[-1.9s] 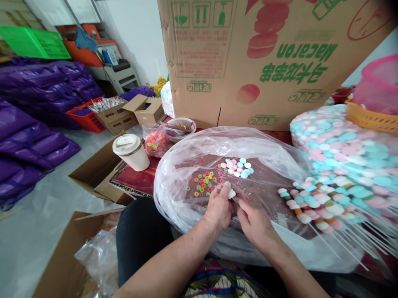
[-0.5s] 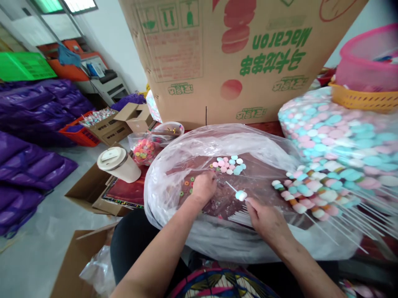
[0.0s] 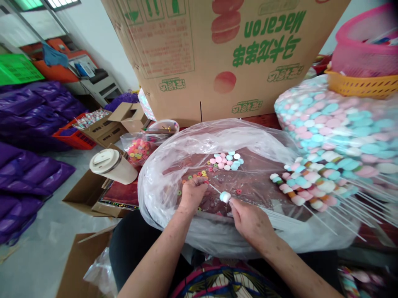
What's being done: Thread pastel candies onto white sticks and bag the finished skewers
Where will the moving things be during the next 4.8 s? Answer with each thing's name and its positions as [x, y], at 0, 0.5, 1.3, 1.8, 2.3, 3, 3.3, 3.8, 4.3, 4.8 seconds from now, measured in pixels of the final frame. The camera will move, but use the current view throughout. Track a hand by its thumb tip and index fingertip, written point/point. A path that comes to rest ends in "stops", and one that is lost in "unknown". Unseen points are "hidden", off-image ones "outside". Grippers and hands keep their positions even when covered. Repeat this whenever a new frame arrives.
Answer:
white skewer stick: [216, 190] [220, 188] [227, 191] [230, 167] [233, 170] [238, 176] [236, 175] [228, 178] [229, 195] [223, 196]
blue and white marshmallow pair: [225, 197] [228, 194] [230, 192] [231, 168] [233, 169] [237, 173] [234, 172] [228, 179] [233, 198] [225, 198]
orange-red candy rings: [205, 180] [204, 174] hidden hidden hidden [235, 165] [231, 163] [224, 172] [226, 192] [221, 190]
blue and pink marshmallow pair: hidden hidden hidden hidden hidden [233, 186] [229, 185] [216, 186] stops
left hand: [208, 185]/[210, 181] [207, 181]/[211, 179] [221, 189]/[229, 187] [218, 167]/[219, 166] [227, 177]/[228, 177] [231, 189]/[236, 178] [234, 191]/[232, 183] [222, 188]/[220, 181] [215, 188]/[217, 181] [214, 189]/[215, 181]
right hand: [232, 206]/[231, 211] [235, 203]/[230, 204] [239, 200]/[235, 202] [235, 172]/[233, 172] unknown

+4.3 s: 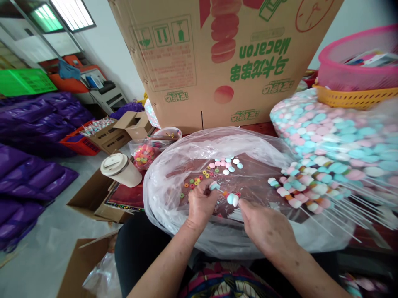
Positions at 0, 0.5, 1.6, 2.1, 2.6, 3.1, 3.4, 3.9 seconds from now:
white skewer stick: [229, 197] [223, 197] [219, 195] [229, 191] [223, 190] [234, 174] [223, 185] [222, 190]
blue and white marshmallow pair: [233, 199] [225, 200] [223, 203] [234, 195] [227, 193] [238, 178] [228, 189] [227, 194]
orange-red candy rings: [226, 195] [221, 193] hidden [229, 191] [223, 189] [234, 173] [223, 185] [222, 190]
blue and pink marshmallow pair: [214, 186] [215, 187] [218, 192] [225, 187] [219, 186] [231, 170] [220, 182] [219, 186]
yellow candy ring: hidden hidden hidden hidden [211, 179] [226, 167] [215, 179] [213, 183]
left hand: [216, 190]/[217, 184] [215, 191]/[216, 184] [218, 180]/[222, 186] [204, 178]/[207, 179] [212, 180]/[210, 180] [204, 170]/[206, 171] [212, 178]/[212, 179] [211, 183]/[212, 179]
right hand: [247, 209]/[240, 210] [237, 210]/[230, 209] [230, 208]/[222, 204] [239, 198]/[239, 206] [234, 198]/[233, 206] [241, 183]/[243, 192] [235, 194]/[233, 201] [236, 201]/[233, 205]

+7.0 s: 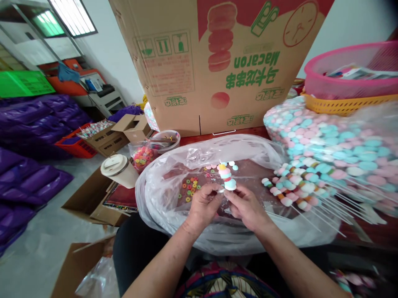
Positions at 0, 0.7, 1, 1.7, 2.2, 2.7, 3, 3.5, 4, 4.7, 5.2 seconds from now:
white skewer stick: [228, 178] [231, 179] [224, 183] [227, 198] [223, 199] [215, 200] [215, 200] [214, 202] [213, 204] [224, 203] [218, 202]
blue and white marshmallow pair: [230, 184] [232, 185] [229, 190] [233, 203] [228, 204] [220, 205] [218, 205] [219, 207] [218, 210] [231, 208] [225, 207]
orange-red candy rings: [228, 179] [231, 179] [225, 184] [228, 199] [224, 200] [216, 201] [215, 202] [214, 203] [213, 205] [225, 204] [219, 203]
blue and pink marshmallow pair: [225, 173] [230, 174] [221, 179] [223, 196] [220, 196] [212, 197] [213, 197] [211, 198] [209, 200] [220, 200] [215, 199]
yellow candy ring: [223, 168] [229, 167] [218, 175] [216, 192] [215, 193] [207, 193] [207, 193] [207, 193] [205, 194] [213, 196] [209, 195]
white and blue marshmallow pair: [221, 190] [221, 189] [209, 186] [209, 187] [211, 188] [202, 189] [204, 188] [207, 186] [199, 177] [196, 186] [200, 191]
left hand: [224, 194]/[223, 191] [225, 194]/[222, 185] [213, 186]/[210, 184] [211, 188]/[210, 183] [212, 196]/[213, 186] [205, 176]/[207, 181] [212, 180]/[210, 186] [203, 175]/[211, 176] [200, 174]/[208, 185] [196, 177]/[201, 180] [203, 183]/[208, 182]
right hand: [225, 191]/[224, 192] [224, 191]/[225, 193] [229, 197]/[231, 205] [241, 209]/[241, 218] [236, 209]/[233, 217] [226, 208]/[229, 219] [223, 213]/[221, 219] [221, 209]/[222, 220] [218, 214]/[221, 225] [237, 214]/[246, 225] [231, 213]/[238, 223]

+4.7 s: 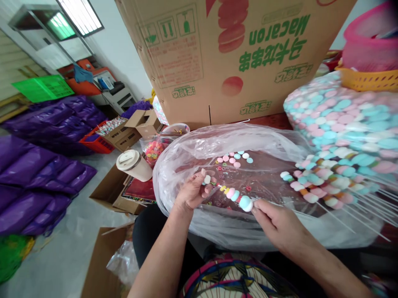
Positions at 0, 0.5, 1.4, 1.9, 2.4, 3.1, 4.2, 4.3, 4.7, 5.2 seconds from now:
white skewer stick: [238, 198] [232, 197] [230, 197] [231, 196] [226, 198] [225, 196] hidden hidden hidden hidden
blue and white marshmallow pair: [246, 204] [239, 202] [237, 202] [237, 201] [230, 203] [226, 200] hidden hidden hidden hidden
orange-red candy rings: [239, 199] [233, 198] [231, 197] [232, 197] hidden hidden hidden hidden hidden hidden
blue and pink marshmallow pair: [233, 195] [228, 194] [226, 194] [227, 193] [225, 195] [220, 194] hidden hidden hidden hidden
white and blue marshmallow pair: [207, 180] [212, 185] [214, 185] [217, 184] hidden hidden hidden hidden hidden hidden
left hand: [207, 170]/[213, 174] [215, 177]/[220, 176] [213, 176]/[211, 181] [217, 178]/[220, 184] [223, 186]/[225, 186] [223, 169]/[219, 183] unknown
right hand: [253, 210]/[264, 222] [246, 209]/[254, 220] [242, 207]/[252, 218] [245, 208]/[245, 216] [237, 209]/[235, 216] [229, 208]/[225, 208] [230, 158]/[232, 158] [234, 160]/[235, 163] [261, 193]/[255, 198] [267, 193]/[269, 198]

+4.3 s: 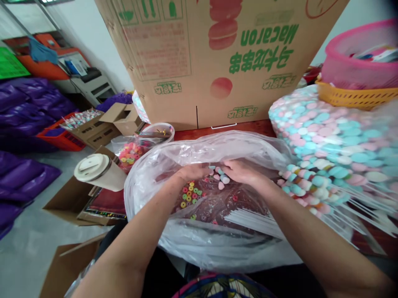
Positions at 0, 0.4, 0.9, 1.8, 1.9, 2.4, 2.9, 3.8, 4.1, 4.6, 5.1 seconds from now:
white skewer stick: hidden hidden hidden [226, 197] [231, 193] [223, 199] [211, 204] [220, 207] [223, 185] [213, 195] [216, 195]
pink and white marshmallow pair: hidden hidden hidden [209, 199] [208, 199] [206, 201] [203, 200] [208, 201] [232, 193] [224, 202] [226, 203]
right hand: [221, 168]/[222, 171] [247, 204]/[242, 210] [253, 205]/[255, 210] [217, 196]/[214, 193] [217, 198]/[213, 195] [222, 205]/[212, 194] [227, 212]/[215, 199] [237, 220]/[229, 216] [237, 202]/[232, 205] [235, 210]/[229, 211] [239, 213]/[231, 211]

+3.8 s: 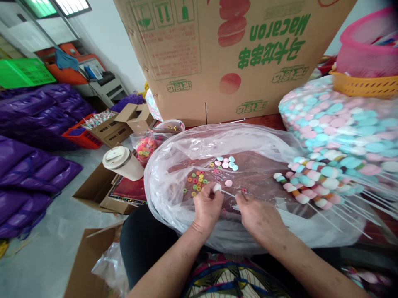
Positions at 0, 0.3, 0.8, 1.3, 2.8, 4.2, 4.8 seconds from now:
white skewer stick: [228, 194] [231, 175] [222, 184] [224, 184] [232, 185] [230, 172] [230, 186]
pink and white marshmallow pair: [217, 189] [240, 182] [232, 190] [234, 191] [238, 189] [237, 180] [240, 193]
green candy ring: hidden hidden hidden hidden hidden [231, 172] [233, 188]
left hand: [220, 193]/[222, 188] [222, 178]/[223, 175] [217, 180]/[218, 180] [220, 178]/[219, 178] [227, 183]/[231, 180] [231, 183]/[225, 178] [221, 182]/[221, 175]
right hand: [245, 205]/[237, 203] [245, 190]/[240, 193] [242, 197]/[237, 198] [247, 200]/[239, 199] [247, 197]/[241, 197] [243, 185]/[242, 195] [250, 198]/[245, 199]

